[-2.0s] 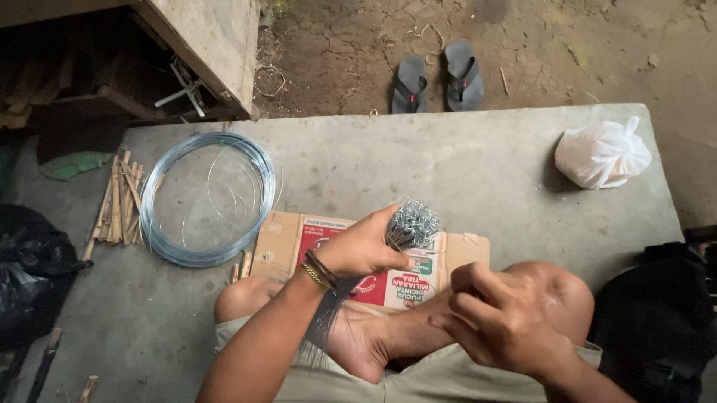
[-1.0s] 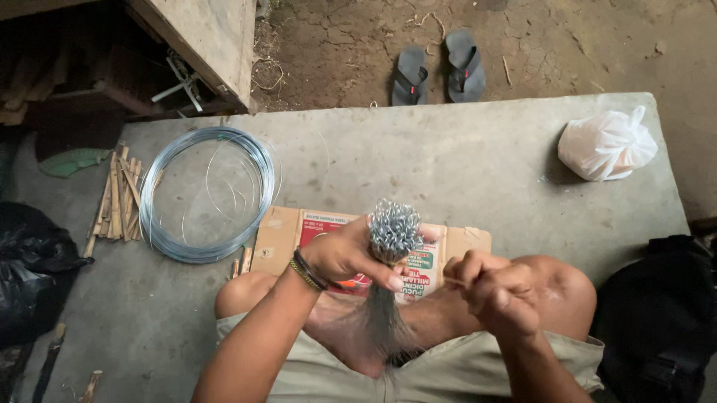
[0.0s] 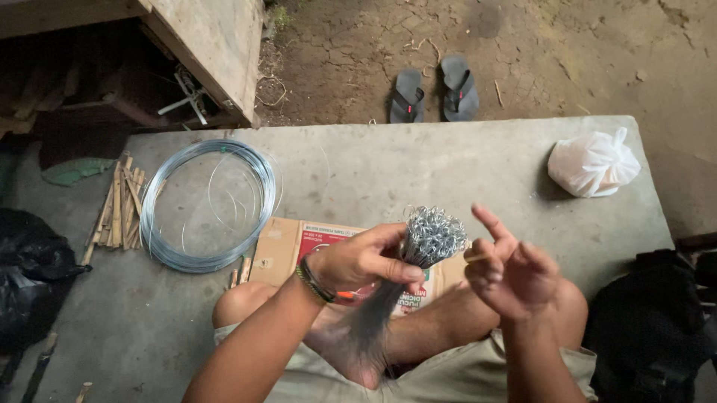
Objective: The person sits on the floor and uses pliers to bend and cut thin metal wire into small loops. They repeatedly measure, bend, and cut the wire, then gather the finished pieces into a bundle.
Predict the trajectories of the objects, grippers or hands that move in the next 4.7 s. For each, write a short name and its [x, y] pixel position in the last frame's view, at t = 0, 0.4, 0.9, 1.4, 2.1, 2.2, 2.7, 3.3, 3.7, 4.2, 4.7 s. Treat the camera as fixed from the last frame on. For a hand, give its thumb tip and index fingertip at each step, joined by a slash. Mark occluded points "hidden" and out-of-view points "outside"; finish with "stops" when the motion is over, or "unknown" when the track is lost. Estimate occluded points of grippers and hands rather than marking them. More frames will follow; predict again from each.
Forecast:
bundle of looped metal wires: [401, 278] [366, 253] [381, 255] [403, 287] [408, 279] [410, 275] [392, 268] [390, 269] [401, 273] [409, 280] [383, 259]
yellow rubber band: [470, 259] [417, 269] [417, 239] [456, 224] [433, 241] [430, 244] [414, 256] [413, 265] [421, 256] [412, 257] [403, 258]
left hand: [419, 272]/[442, 247] [378, 223]/[397, 216] [381, 238]/[402, 214] [408, 285]/[444, 253] [445, 280]/[454, 240] [446, 272]/[451, 242] [430, 234]/[427, 199] [399, 238]/[419, 222] [412, 246]/[427, 216] [426, 287]/[454, 259] [425, 289]/[430, 239]
right hand: [529, 250]/[475, 214] [473, 310]/[476, 314] [504, 216]/[482, 218] [535, 233]/[442, 202] [534, 295]/[472, 228] [516, 327]/[460, 242] [431, 323]/[423, 275] [465, 328]/[459, 317] [517, 229]/[475, 224] [541, 241]/[435, 224] [558, 244]/[467, 242]

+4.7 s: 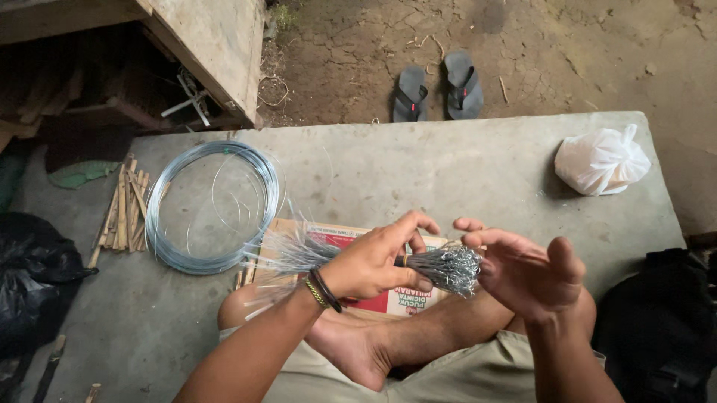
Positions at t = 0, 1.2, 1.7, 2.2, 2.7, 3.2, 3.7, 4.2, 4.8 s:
bundle of looped metal wires: [387, 261] [357, 255] [357, 256] [372, 233] [375, 230] [340, 244] [310, 259] [306, 258] [285, 286]
yellow rubber band: [407, 260] hidden hidden hidden [368, 194] [333, 202] [302, 208] [275, 214] [243, 244]
left hand: [429, 292]/[434, 240] [416, 248]/[422, 216] [414, 246]/[418, 219] [397, 171]/[397, 169] [394, 197]/[389, 176] [332, 174]/[327, 188] [306, 182]/[298, 200] [321, 214]/[328, 243] [295, 227]/[301, 255]
right hand: [567, 247]/[472, 243] [556, 251]/[463, 227] [528, 260]/[459, 237] [521, 264]/[479, 238] [370, 265]/[372, 232] [360, 289]/[343, 260] [344, 316]/[328, 294] [333, 313]/[325, 294] [327, 338]/[321, 326]

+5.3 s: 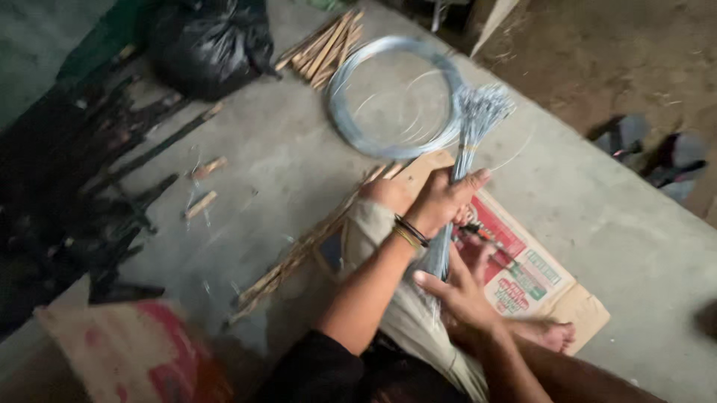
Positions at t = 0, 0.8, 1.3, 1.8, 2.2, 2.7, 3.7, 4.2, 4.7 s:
bundle of looped metal wires: [451, 201] [251, 194] [288, 135] [297, 142] stops
pair of wooden sticks: [379, 176] [379, 176] [379, 176] [379, 176] [349, 183] [417, 126] [486, 229] [479, 223] [475, 232]
yellow rubber band: [468, 147] [216, 150] [305, 106] stops
left hand: [486, 175]/[470, 197] [250, 158]/[243, 160] [315, 121]/[308, 104] [354, 195]/[353, 188] [347, 183]/[343, 175] [436, 122]/[435, 121] [500, 240]/[498, 239] [488, 220]/[489, 216] [484, 217]/[489, 216]
right hand: [424, 279]/[437, 236] [471, 290]/[472, 281] [483, 287]/[479, 290] [484, 287]/[482, 292] [480, 286]/[478, 290] [483, 283]/[480, 286] [475, 267]/[471, 264] [481, 265]/[472, 271] [476, 269]/[472, 260]

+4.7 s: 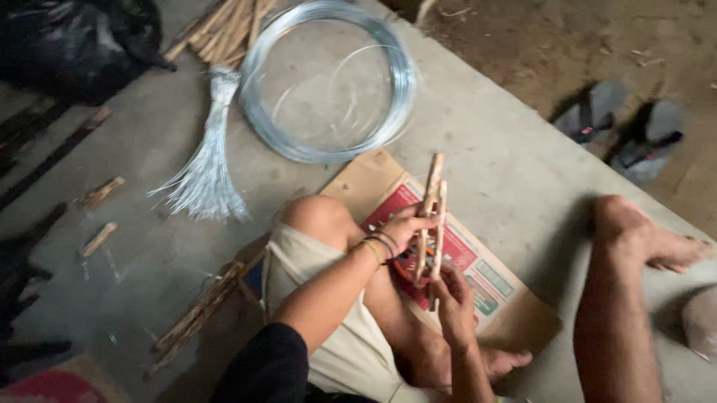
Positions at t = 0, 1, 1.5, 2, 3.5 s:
pair of wooden sticks: [432, 232] [447, 231] [444, 230] [443, 226] [482, 133]
left hand: [440, 217]/[446, 212] [447, 236]/[458, 224] [444, 236]/[452, 223] [445, 238]/[454, 224] [478, 156]/[484, 106]
right hand: [434, 277]/[430, 265] [444, 264]/[438, 256] [439, 267]/[442, 255] [432, 271]/[430, 262] [420, 271]/[429, 248]

